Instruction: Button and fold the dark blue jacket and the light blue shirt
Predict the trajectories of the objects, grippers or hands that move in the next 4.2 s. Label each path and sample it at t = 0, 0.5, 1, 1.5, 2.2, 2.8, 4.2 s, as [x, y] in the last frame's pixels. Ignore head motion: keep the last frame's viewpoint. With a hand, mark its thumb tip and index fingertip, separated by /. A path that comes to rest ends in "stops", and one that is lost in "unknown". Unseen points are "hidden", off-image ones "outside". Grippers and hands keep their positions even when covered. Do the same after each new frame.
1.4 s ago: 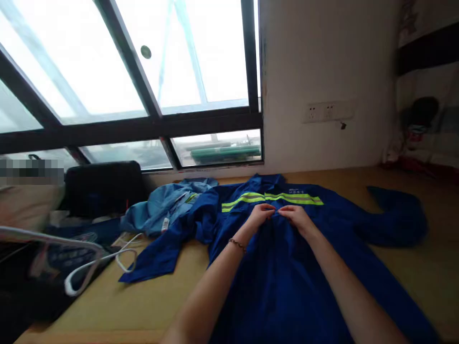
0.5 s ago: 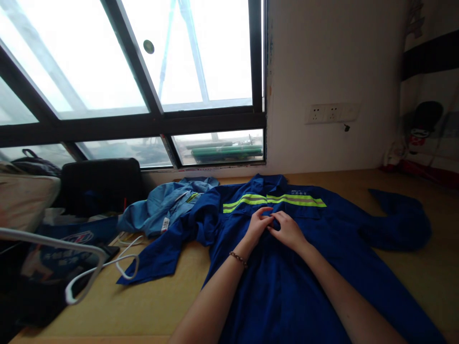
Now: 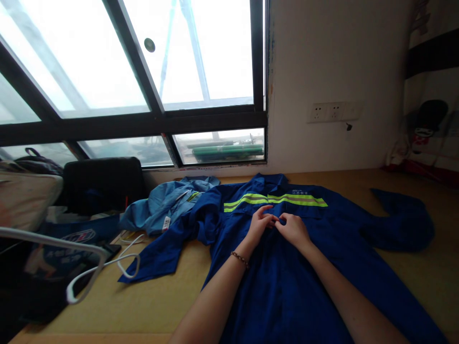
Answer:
dark blue jacket with reflective stripes: [283, 250] [283, 249] [284, 251] [283, 250] [280, 250] [281, 251] [281, 239]
left hand: [273, 218]/[274, 208] [269, 225]/[278, 221] [276, 229]/[276, 229] [275, 224]/[271, 223] [268, 228]/[265, 227] [268, 228]/[264, 228] [270, 219]/[272, 212]
right hand: [277, 222]/[278, 223] [278, 232]/[277, 234] [276, 229]/[280, 233] [275, 224]/[276, 229] [272, 224]/[266, 225] [271, 230]/[271, 231] [274, 207]/[276, 214]

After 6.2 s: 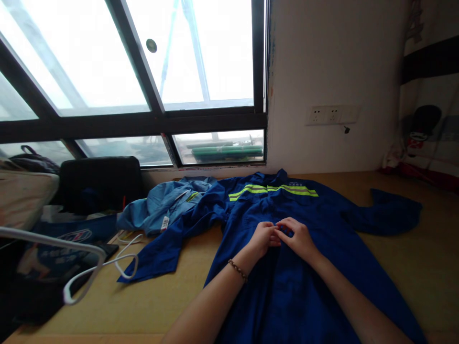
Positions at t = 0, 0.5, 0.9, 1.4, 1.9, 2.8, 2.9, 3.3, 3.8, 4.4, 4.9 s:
left hand: [280, 229]/[277, 229] [273, 220]/[278, 228] [268, 233]/[281, 229] [273, 232]/[273, 222] [286, 248]/[287, 245] [276, 244]/[273, 239] unknown
right hand: [278, 230]/[276, 227] [282, 237]/[276, 232] [275, 246]/[277, 244] [280, 239]/[284, 239] [291, 218]/[290, 224] [276, 244]/[274, 248] [275, 246]/[272, 250] [277, 246]/[273, 249] [276, 241]/[274, 243] [274, 246]/[274, 245] [273, 246]/[273, 243]

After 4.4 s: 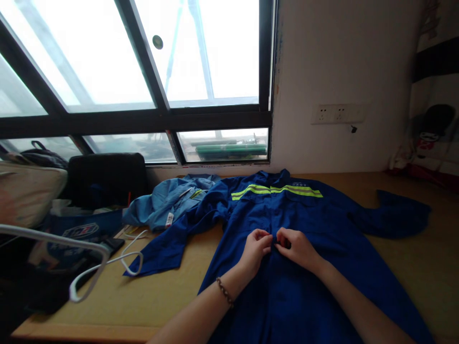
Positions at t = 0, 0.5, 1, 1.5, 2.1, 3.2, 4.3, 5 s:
dark blue jacket with reflective stripes: [284, 237] [285, 237] [285, 236] [285, 236] [285, 236] [282, 236] [282, 222] [288, 225]
left hand: [275, 237]/[270, 237] [274, 238]/[269, 238] [271, 238]/[267, 237] [273, 236]/[266, 233] [273, 235]/[266, 234] [281, 249]/[278, 238] [277, 219]/[271, 206] [279, 220]/[274, 213]
right hand: [278, 245]/[279, 244] [277, 244]/[278, 242] [276, 245]/[278, 240] [275, 244]/[280, 240] [275, 237]/[281, 243] [281, 233]/[279, 231] [288, 205]/[284, 204] [287, 252]/[286, 254]

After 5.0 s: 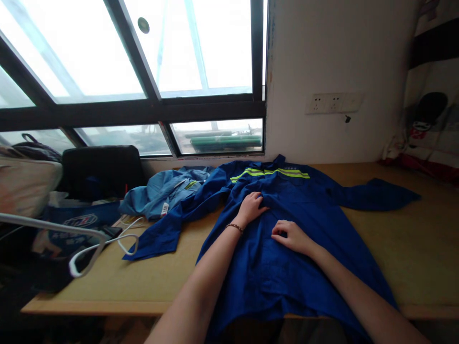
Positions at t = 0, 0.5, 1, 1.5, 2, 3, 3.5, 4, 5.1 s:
left hand: [269, 209]/[265, 202] [274, 224]/[270, 221] [280, 232]/[274, 242] [277, 226]/[281, 227] [280, 251]/[283, 240] [285, 244]/[284, 242] [284, 241]/[284, 240] [282, 232]/[281, 230] [281, 233]/[277, 231]
right hand: [273, 237]/[273, 239] [278, 227]/[278, 231] [277, 227]/[276, 231] [282, 237]/[278, 230] [302, 209]/[296, 206] [299, 217]/[294, 211] [282, 233]/[280, 224] [293, 232]/[285, 219] [282, 227]/[276, 216]

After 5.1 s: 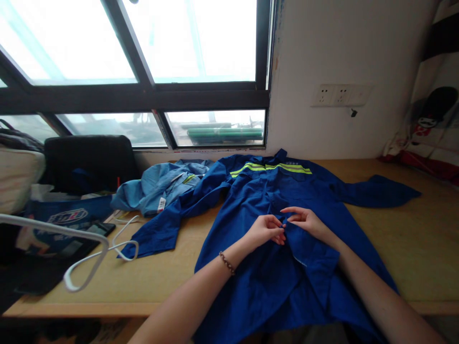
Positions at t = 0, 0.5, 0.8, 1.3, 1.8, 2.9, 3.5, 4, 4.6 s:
left hand: [289, 231]/[283, 228] [287, 232]/[282, 229] [284, 234]/[281, 234] [283, 227]/[281, 232] [284, 229]/[282, 225] [280, 225]/[274, 221] [282, 227]/[277, 218] [281, 232]/[281, 222] [273, 218]/[275, 209]
right hand: [289, 225]/[282, 213] [286, 231]/[280, 220] [285, 232]/[278, 219] [284, 226]/[281, 217] [286, 223]/[282, 214] [282, 227]/[279, 218] [284, 222]/[281, 216] [284, 222]/[282, 219] [282, 214]/[279, 203]

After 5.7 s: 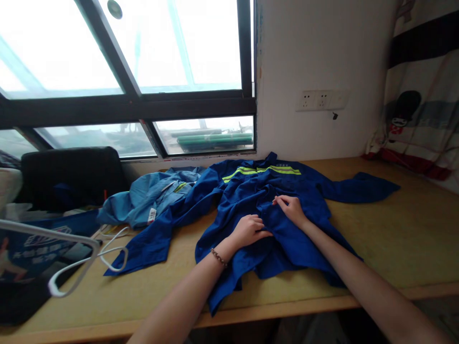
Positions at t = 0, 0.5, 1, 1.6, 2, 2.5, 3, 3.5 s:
left hand: [271, 235]/[266, 238] [268, 227]/[265, 215] [273, 245]/[281, 244] [283, 255]/[282, 247] [278, 252]/[276, 247] [273, 227]/[270, 226] [274, 227]/[269, 228] [274, 225]/[266, 225]
right hand: [277, 199]/[273, 205] [287, 208]/[287, 207] [295, 201]/[292, 202] [292, 208]/[293, 204] [286, 219]/[284, 220] [275, 226]/[274, 218] [274, 232]/[272, 221] [276, 222]/[273, 218]

